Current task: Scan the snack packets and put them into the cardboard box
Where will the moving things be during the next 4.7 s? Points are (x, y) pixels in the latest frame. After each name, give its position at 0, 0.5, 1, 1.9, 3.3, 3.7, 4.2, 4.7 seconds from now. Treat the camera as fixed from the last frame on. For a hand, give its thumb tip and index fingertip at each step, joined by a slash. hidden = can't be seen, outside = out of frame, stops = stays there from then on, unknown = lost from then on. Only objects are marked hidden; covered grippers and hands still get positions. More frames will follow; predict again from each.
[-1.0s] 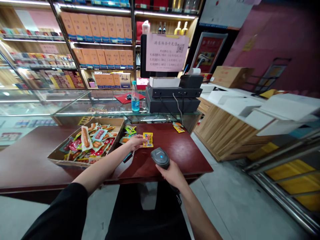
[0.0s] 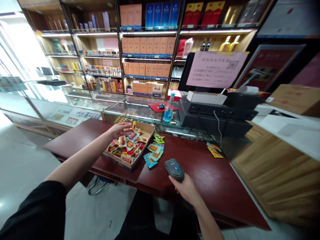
gray barcode scanner: (174, 169) (184, 174) (214, 187) (209, 184) (184, 164) (184, 166) (178, 163) (190, 169)
yellow snack packet: (134, 126) (127, 137) stops
yellow snack packet: (216, 153) (216, 153) (216, 153) (181, 156) (169, 157) stops
green snack packet: (214, 147) (214, 147) (214, 147) (182, 150) (171, 146) (171, 145) hidden hidden
left hand: (133, 125)/(131, 124) (160, 136)/(158, 134) (200, 154)/(198, 152) (184, 159)/(184, 151) (173, 147)/(170, 144) (173, 145)/(170, 142) (138, 122)/(135, 121) (170, 141)/(167, 138)
right hand: (171, 176)/(172, 177) (180, 181)/(180, 180) (210, 192)/(209, 189) (205, 188)/(204, 183) (179, 170)/(180, 168) (181, 171)/(181, 169) (174, 169)/(174, 167) (186, 175)/(187, 173)

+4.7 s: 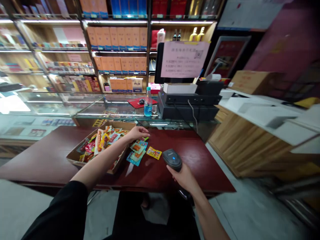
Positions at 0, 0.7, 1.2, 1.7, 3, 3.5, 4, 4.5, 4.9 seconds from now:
gray barcode scanner: (172, 159) (177, 164) (170, 164) (170, 164) (181, 168) (181, 169) (182, 169) (177, 167) (175, 166)
yellow snack packet: (154, 153) (154, 153) (158, 144) (157, 143) (104, 142) stops
green snack packet: hidden hidden hidden hidden (146, 136) (158, 151) (154, 143) (156, 146) (160, 146)
left hand: (151, 136)/(148, 133) (154, 156)/(157, 151) (161, 145)/(158, 142) (159, 142)/(157, 139) (152, 141)/(147, 135) (159, 157)/(165, 151) (161, 145)/(159, 143) stops
right hand: (169, 166)/(169, 163) (173, 170)/(174, 166) (168, 170)/(168, 167) (167, 170)/(167, 167) (178, 174)/(177, 169) (178, 175)/(177, 168) (178, 176)/(178, 170) (174, 174)/(173, 169) (172, 173)/(172, 167)

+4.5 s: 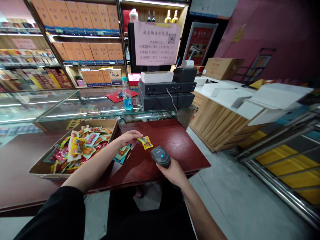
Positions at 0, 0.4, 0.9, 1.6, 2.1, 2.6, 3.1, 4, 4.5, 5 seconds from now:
gray barcode scanner: (161, 157) (159, 156) (160, 155) (153, 152) (153, 153) (167, 156) (167, 156) (158, 156) stops
green snack packet: (141, 139) (144, 139) (145, 138) (101, 119) (62, 141) stops
left hand: (144, 135)/(141, 135) (145, 137)/(143, 136) (146, 138)/(143, 135) (99, 120)/(95, 119) (112, 126)/(109, 125) (145, 142)/(145, 135) (145, 147)/(148, 145) (147, 136)/(145, 134) stops
right hand: (158, 164)/(157, 159) (156, 163)/(156, 158) (157, 162)/(157, 158) (150, 160)/(150, 157) (151, 160)/(152, 159) (163, 162)/(164, 158) (164, 162)/(164, 158) (155, 163)/(155, 159) (156, 164)/(155, 160) (155, 164)/(156, 162)

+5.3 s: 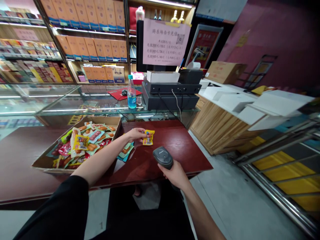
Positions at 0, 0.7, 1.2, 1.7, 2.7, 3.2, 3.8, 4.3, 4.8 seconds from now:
gray barcode scanner: (163, 157) (152, 154) (168, 157) (169, 156) (151, 133) (151, 133) (145, 125) (149, 125) (151, 125)
blue snack packet: (136, 134) (136, 134) (136, 134) (138, 135) (138, 123) (137, 123) hidden hidden hidden
blue snack packet: hidden hidden hidden hidden (135, 141) (135, 141) (135, 141) (137, 138) (136, 125)
left hand: (151, 137)/(148, 134) (92, 121)/(91, 122) (143, 134)/(142, 131) (135, 135)/(139, 131) (140, 121)/(139, 121) (140, 120)/(138, 121) (112, 120)/(108, 121) (137, 141)/(134, 137) (138, 125)/(135, 121)
right hand: (159, 164)/(160, 164) (149, 161)/(152, 163) (165, 164)/(165, 162) (165, 162)/(166, 161) (148, 140)/(149, 139) (148, 140)/(150, 141) (145, 131)/(144, 128) (150, 131)/(147, 127) (152, 131)/(148, 127)

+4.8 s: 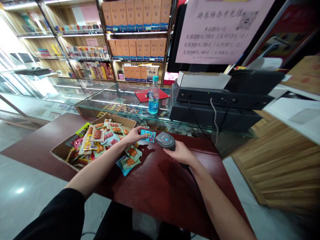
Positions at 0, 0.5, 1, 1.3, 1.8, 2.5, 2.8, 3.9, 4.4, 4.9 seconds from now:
blue snack packet: (148, 136) (148, 134) (148, 135) (144, 130) hidden hidden hidden hidden hidden hidden
green snack packet: (133, 153) (133, 153) (133, 153) (133, 153) (133, 153) (143, 143) (149, 146) (149, 132) (149, 133) (144, 129)
left hand: (150, 136)/(148, 130) (149, 131)/(148, 130) (149, 132)/(148, 130) (143, 127)/(142, 126) (104, 122)/(102, 119) (143, 147)/(144, 142) (144, 148)/(145, 143) (149, 134)/(145, 131) (149, 134)/(145, 132) (144, 130)/(140, 127)
right hand: (165, 149)/(162, 142) (165, 152)/(161, 147) (164, 152)/(161, 148) (163, 151)/(161, 146) (161, 153)/(162, 151) (164, 151)/(163, 147) stops

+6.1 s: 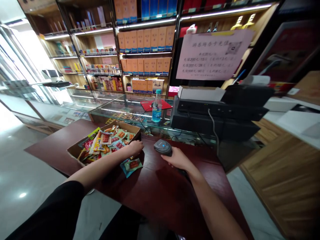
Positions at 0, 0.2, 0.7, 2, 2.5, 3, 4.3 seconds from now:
yellow snack packet: (141, 148) (145, 149) (149, 144) hidden hidden hidden hidden
green snack packet: (134, 164) (134, 164) (134, 164) (134, 164) (134, 164) (146, 154) (149, 141)
blue snack packet: (126, 170) (126, 170) (126, 170) (126, 170) (126, 170) (143, 160) (147, 154)
left hand: (138, 153)/(141, 151) (146, 150)/(145, 147) (152, 142)/(149, 139) (119, 118)/(117, 117) (133, 146)/(133, 140) (142, 165)/(143, 155) (152, 140)/(150, 138)

